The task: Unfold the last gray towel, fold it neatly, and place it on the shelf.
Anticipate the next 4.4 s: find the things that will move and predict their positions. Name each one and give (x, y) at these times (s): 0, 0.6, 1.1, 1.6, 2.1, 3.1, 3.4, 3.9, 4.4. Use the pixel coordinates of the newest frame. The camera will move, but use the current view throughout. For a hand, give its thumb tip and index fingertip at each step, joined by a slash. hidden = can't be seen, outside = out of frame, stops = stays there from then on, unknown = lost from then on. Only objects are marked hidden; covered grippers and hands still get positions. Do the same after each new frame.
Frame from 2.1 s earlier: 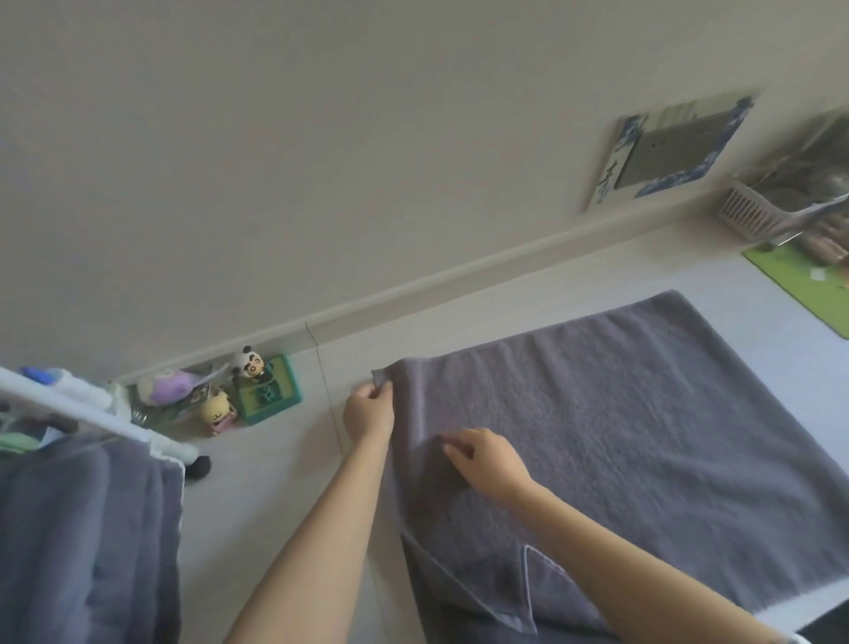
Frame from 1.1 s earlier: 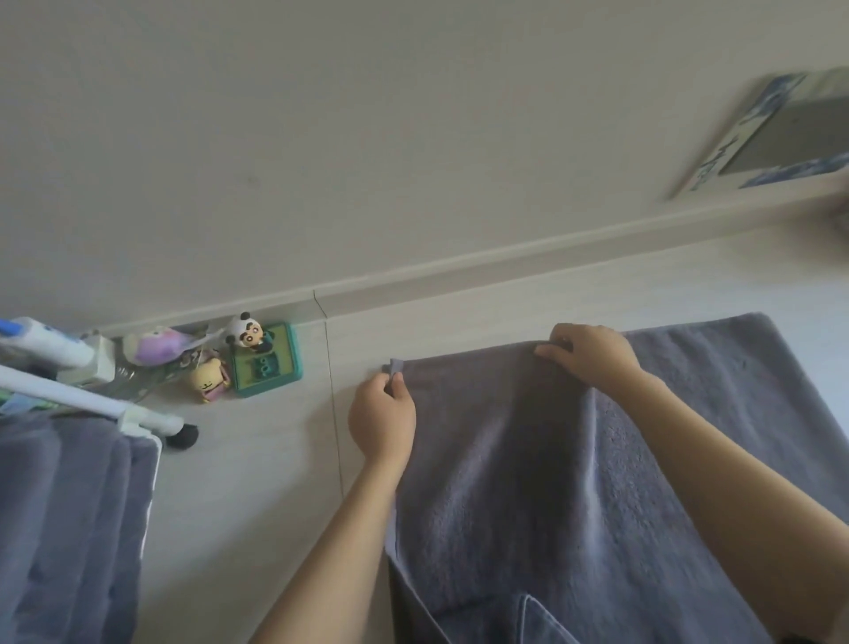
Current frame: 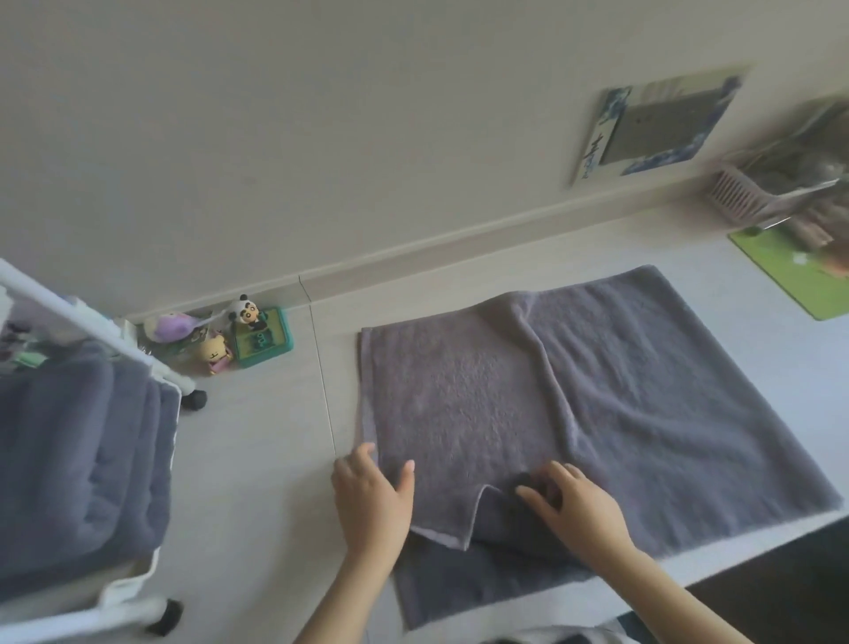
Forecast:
gray towel: (564, 425) (567, 442) (562, 442) (562, 437) (557, 426) (568, 418) stops
left hand: (412, 473)/(377, 455) (394, 520)/(407, 522) (408, 542)/(394, 568) (421, 551)/(376, 514) (484, 526)/(457, 482) (510, 470)/(484, 422) (510, 471)/(486, 422) (559, 435)/(534, 395) (605, 450)/(586, 403)
right hand: (517, 488)/(537, 487) (596, 504)/(587, 532) (584, 562)/(582, 579) (620, 545)/(612, 503) (666, 514)/(676, 492) (612, 428)/(618, 428) (559, 443)/(553, 411) (581, 455)/(566, 428) (651, 457)/(629, 434)

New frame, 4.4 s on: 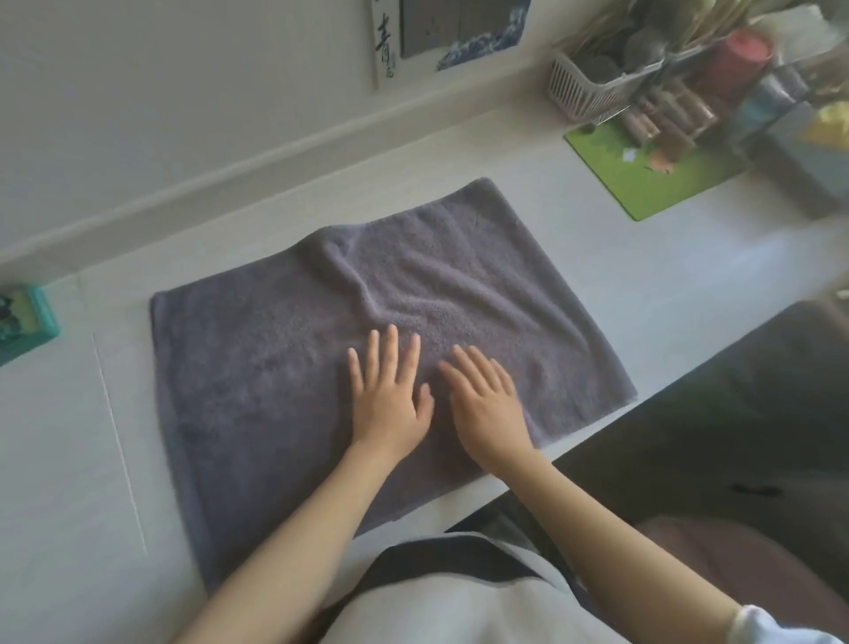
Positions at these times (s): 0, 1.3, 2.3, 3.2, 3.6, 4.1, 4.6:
gray towel: (378, 365) (395, 363) (389, 342) (440, 300) (441, 318) (435, 321) (461, 366)
left hand: (420, 389)/(406, 342) (345, 319)/(318, 292) (342, 272)/(320, 250) (353, 383)/(342, 349) (340, 452)/(356, 440) (356, 473)/(362, 437) (390, 467)/(364, 455)
right hand: (457, 390)/(446, 367) (425, 297)/(421, 273) (427, 277)/(430, 254) (445, 346)/(449, 313) (365, 494)/(373, 466) (387, 448)/(393, 443) (478, 468)/(487, 489)

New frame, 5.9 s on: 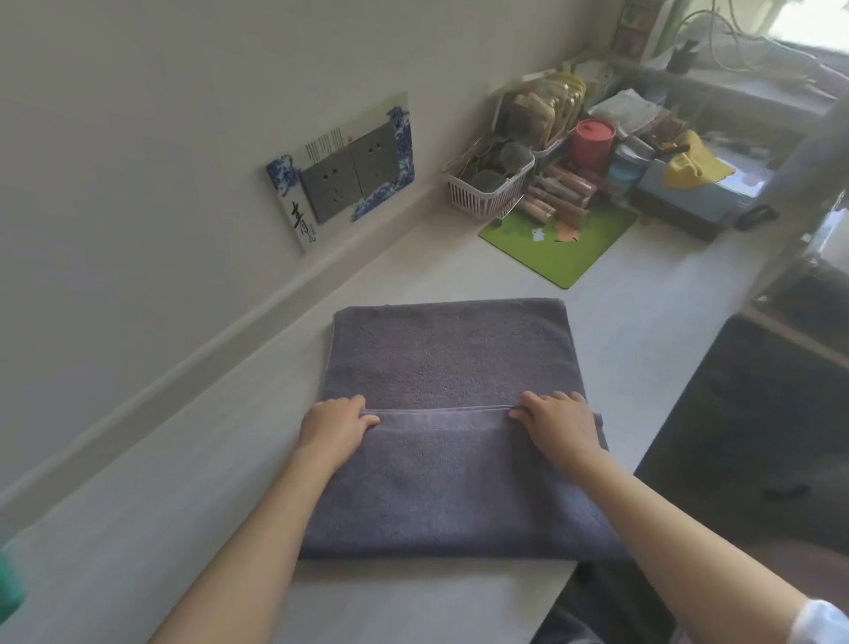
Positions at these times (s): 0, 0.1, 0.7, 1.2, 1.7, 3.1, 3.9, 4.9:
gray towel: (458, 425) (457, 426) (456, 429) (456, 434) (455, 460) (438, 445) (444, 444) (514, 420)
left hand: (375, 407)/(355, 409) (373, 405)/(354, 406) (424, 503)/(408, 457) (432, 585)/(425, 545) (434, 563)/(430, 556) (399, 389)/(385, 385) (335, 474)/(296, 456) (539, 370)/(492, 341)
right hand: (512, 400)/(528, 405) (511, 399)/(529, 406) (500, 489)/(502, 452) (497, 558)/(499, 535) (499, 551)/(506, 538) (443, 382)/(464, 371) (433, 434)/(435, 395) (583, 374)/(557, 381)

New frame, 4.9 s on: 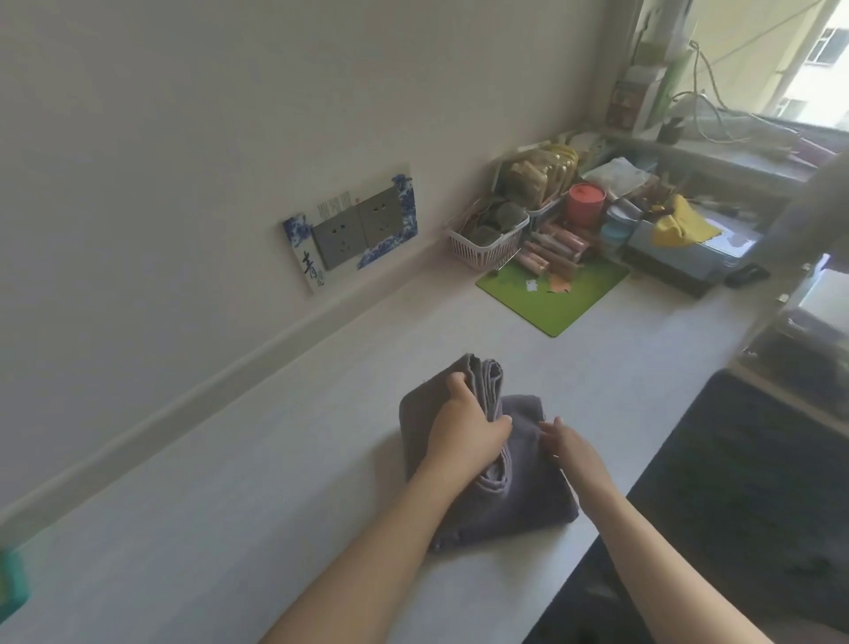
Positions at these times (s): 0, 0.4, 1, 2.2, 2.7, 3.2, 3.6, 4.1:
gray towel: (484, 458) (497, 456) (492, 464) outside hidden hidden hidden hidden
left hand: (503, 411)/(464, 381) (547, 439)/(511, 402) (492, 443)/(470, 403) outside unknown
right hand: (555, 418)/(533, 425) (537, 414)/(542, 453) (527, 430)/(537, 440) outside unknown

